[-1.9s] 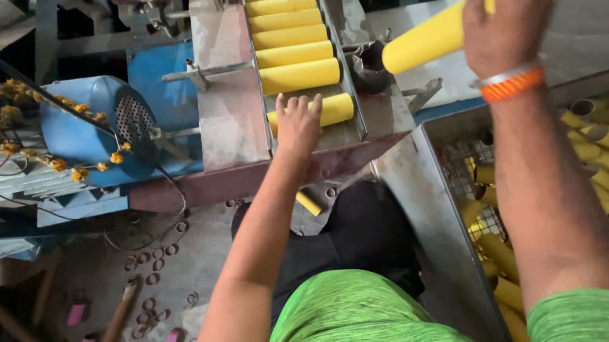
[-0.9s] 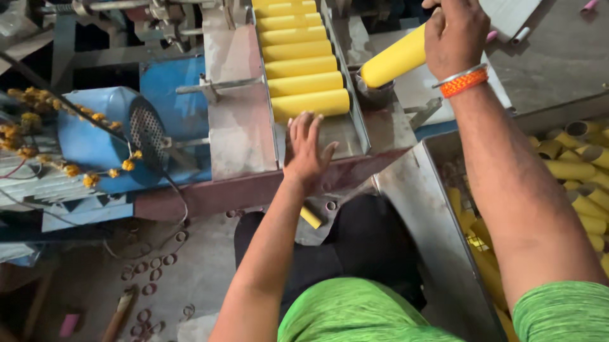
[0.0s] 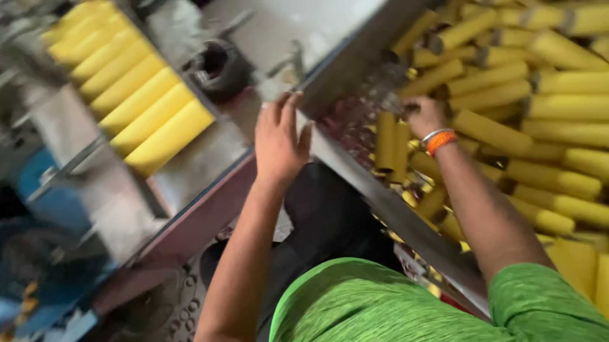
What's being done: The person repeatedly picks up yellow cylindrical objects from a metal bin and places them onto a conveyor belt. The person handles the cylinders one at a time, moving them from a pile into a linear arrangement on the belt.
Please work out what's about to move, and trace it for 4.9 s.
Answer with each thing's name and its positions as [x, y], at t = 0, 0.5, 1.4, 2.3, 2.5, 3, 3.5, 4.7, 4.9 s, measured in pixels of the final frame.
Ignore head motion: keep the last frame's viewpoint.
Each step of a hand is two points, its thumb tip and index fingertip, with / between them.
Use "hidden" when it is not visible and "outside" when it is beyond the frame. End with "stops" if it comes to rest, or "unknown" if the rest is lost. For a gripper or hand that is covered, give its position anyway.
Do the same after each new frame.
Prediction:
yellow cardboard tube: [384, 141] [395, 151] [359, 49] [177, 114] stops
yellow cardboard tube: [401, 152] [411, 163] [366, 91] [194, 130] stops
yellow cardboard tube: hidden hidden hidden hidden hidden hidden [432, 182] [168, 152] [168, 152]
left hand: [309, 127]/[297, 95] [377, 126]/[365, 113] [333, 144]/[297, 104] [317, 146]/[290, 98] [381, 158]/[371, 125] [376, 141]/[364, 129] [375, 141]/[358, 125] [314, 156]/[306, 110] [414, 175]/[413, 141]
right hand: [402, 112]/[405, 104] [401, 134]/[404, 113] [423, 40]/[434, 19] [380, 155]/[380, 144] [418, 164]/[422, 155] [417, 136]/[413, 133] [407, 141]/[409, 142] [375, 132]/[383, 124] [449, 150]/[456, 138]

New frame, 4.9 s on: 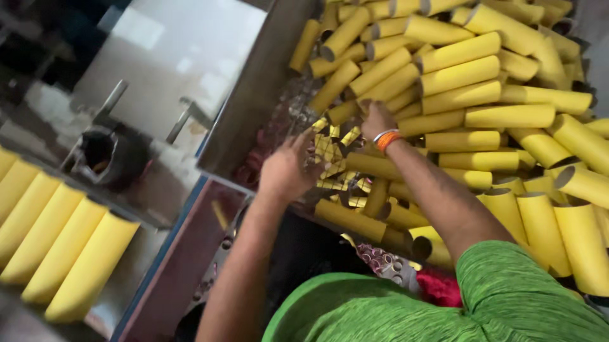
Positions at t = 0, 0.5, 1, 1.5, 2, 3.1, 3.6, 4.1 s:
yellow cardboard tube: hidden hidden [312, 127] [268, 125] [90, 253] [38, 263] stops
yellow cardboard tube: hidden hidden [317, 160] [294, 156] [114, 272] [77, 277] stops
yellow cardboard tube: hidden hidden hidden hidden hidden [346, 153] [332, 138] [105, 240]
yellow cardboard tube: hidden hidden hidden hidden hidden [361, 167] [345, 166] [162, 244]
left hand: [325, 164]/[310, 133] [304, 156]/[289, 161] [294, 155]/[283, 158] [283, 171]/[251, 140] [141, 263]/[39, 249] [322, 185]/[309, 174] [324, 176]/[305, 141] [188, 268]/[67, 240]
right hand: [361, 116]/[362, 102] [389, 85]/[409, 61] [332, 141]/[334, 132] [300, 125]/[298, 112] [86, 231]/[76, 223] [376, 137]/[387, 126] [342, 134]/[339, 135] [132, 214]/[112, 197]

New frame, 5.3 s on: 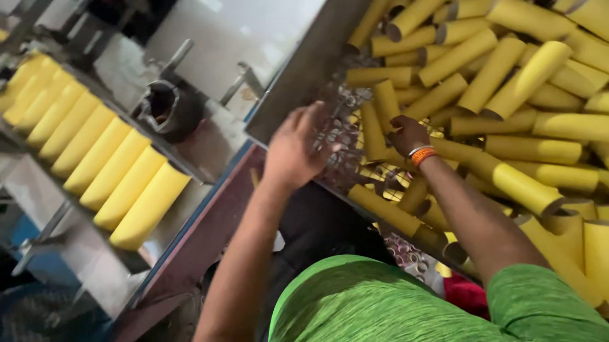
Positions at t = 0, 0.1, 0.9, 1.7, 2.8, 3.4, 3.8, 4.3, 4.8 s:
yellow cardboard tube: [373, 131] [373, 131] [368, 166] [133, 178] [111, 186] stops
yellow cardboard tube: [387, 106] [387, 106] [392, 164] [178, 200] [131, 203] stops
yellow cardboard tube: [379, 77] [379, 77] [379, 77] [379, 77] [379, 77] [379, 77] [393, 80] [371, 100] [222, 109]
yellow cardboard tube: hidden hidden hidden hidden hidden [424, 85] [390, 94] [361, 127] [149, 259]
left hand: [334, 147]/[317, 103] [351, 145]/[342, 106] [336, 132]/[325, 124] [167, 192]/[102, 163] [242, 161]/[202, 123] [373, 147]/[363, 134] [385, 140]/[379, 138] [364, 149]/[354, 150] [274, 201]/[224, 175]
right hand: [389, 133]/[392, 122] [392, 132]/[400, 117] [354, 137]/[353, 135] [168, 146]/[148, 128] [335, 147]/[333, 135] [437, 97]/[457, 68] [412, 94]/[414, 85] [396, 95]/[395, 77] [293, 79]/[282, 32]

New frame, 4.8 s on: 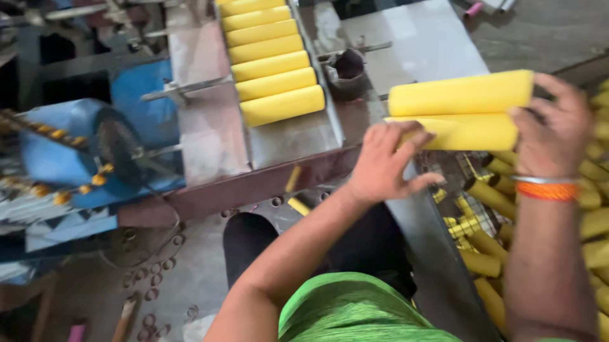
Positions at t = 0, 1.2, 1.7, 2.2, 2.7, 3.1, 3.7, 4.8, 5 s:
yellow cardboard tube: [461, 93] [281, 77] stops
yellow cardboard tube: [457, 132] [285, 105] stops
yellow cardboard tube: hidden hidden hidden hidden [515, 169] [388, 118] [291, 110] [280, 72] [280, 72]
yellow cardboard tube: hidden hidden hidden hidden [548, 198] [464, 135] [359, 45] [292, 123] [283, 126]
left hand: [437, 179]/[428, 133] [470, 222]/[476, 186] [468, 195]/[461, 183] [472, 188]/[463, 179] [492, 188]/[484, 137] [395, 149]/[386, 99] [320, 136]/[305, 111] [304, 133]/[300, 101] [332, 138]/[329, 105]
right hand: [512, 113]/[538, 80] [431, 247]/[436, 237] [464, 192]/[461, 177] [491, 185]/[499, 183] [556, 195]/[568, 173] [492, 133]/[503, 82] [345, 36]/[358, 7] [369, 108]/[380, 89] [421, 141]/[423, 132]

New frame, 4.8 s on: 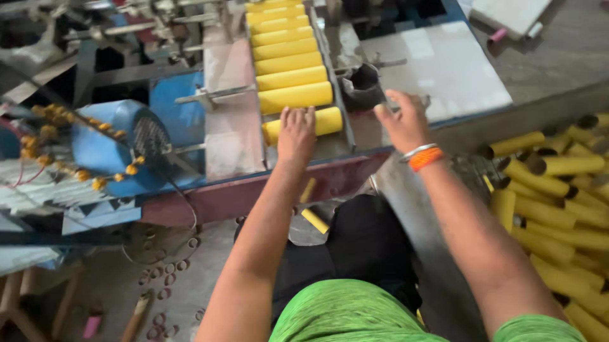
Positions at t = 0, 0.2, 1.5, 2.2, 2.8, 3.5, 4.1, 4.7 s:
yellow cardboard tube: [303, 125] [294, 127] [290, 81] stops
yellow cardboard tube: hidden hidden [422, 234] [478, 110] [291, 122] [271, 87] stops
yellow cardboard tube: hidden hidden hidden [474, 160] [299, 141] [279, 93] stops
yellow cardboard tube: hidden hidden hidden hidden hidden [500, 197] [468, 199] [518, 179]
yellow cardboard tube: hidden hidden hidden hidden hidden [477, 230] [456, 240] [514, 214]
left hand: [313, 134]/[310, 104] [339, 139]/[337, 107] [465, 197]/[451, 185] [443, 190]/[429, 117] [315, 159]/[309, 104] [455, 193]/[449, 171] [457, 187]/[445, 176] [473, 195]/[470, 152]
right hand: [376, 111]/[387, 94] [427, 145]/[430, 137] [433, 216]/[443, 208] [528, 130]/[536, 131] [398, 124]/[400, 122] [451, 274]/[475, 250] [462, 207]/[470, 205] [544, 200]/[553, 197]

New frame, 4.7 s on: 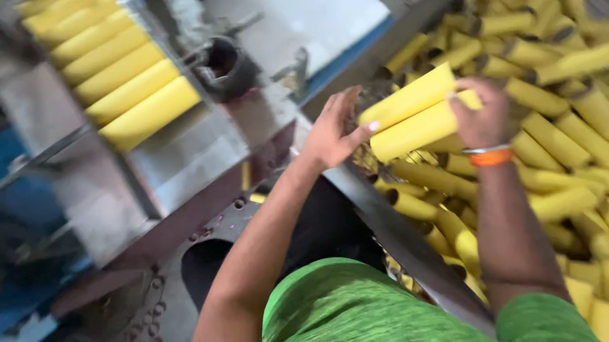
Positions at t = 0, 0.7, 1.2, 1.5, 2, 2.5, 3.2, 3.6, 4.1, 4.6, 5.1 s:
yellow cardboard tube: [407, 98] [153, 151] [131, 108] stops
yellow cardboard tube: [425, 125] [175, 159] [151, 138] stops
yellow cardboard tube: hidden hidden [447, 129] [447, 129] [447, 129] [439, 135] [245, 116] [170, 151] [133, 131] stops
yellow cardboard tube: hidden hidden [475, 140] [475, 140] [475, 140] [470, 146] [276, 141] [194, 168] [149, 156] stops
yellow cardboard tube: hidden [386, 141] [386, 141] [386, 141] [386, 141] [386, 141] [386, 141] [386, 141] [386, 141] [387, 128] [367, 136]
left hand: [377, 131]/[357, 88] [198, 180]/[155, 132] [317, 156]/[325, 121] [417, 180]/[422, 156] [416, 171]/[411, 158] [409, 172]/[407, 164] [296, 172]/[244, 112] [201, 194]/[153, 148] [375, 172]/[370, 138] [374, 155]/[359, 144] [369, 152]/[353, 144]
right hand: [445, 99]/[450, 92] [192, 112]/[194, 101] [461, 168]/[472, 157] [491, 185]/[526, 174] [454, 156]/[482, 141] [434, 152]/[444, 131] [292, 103]/[290, 64] [216, 130]/[214, 122] [393, 178]/[398, 165] [371, 147]/[374, 118] [362, 148]/[356, 145]

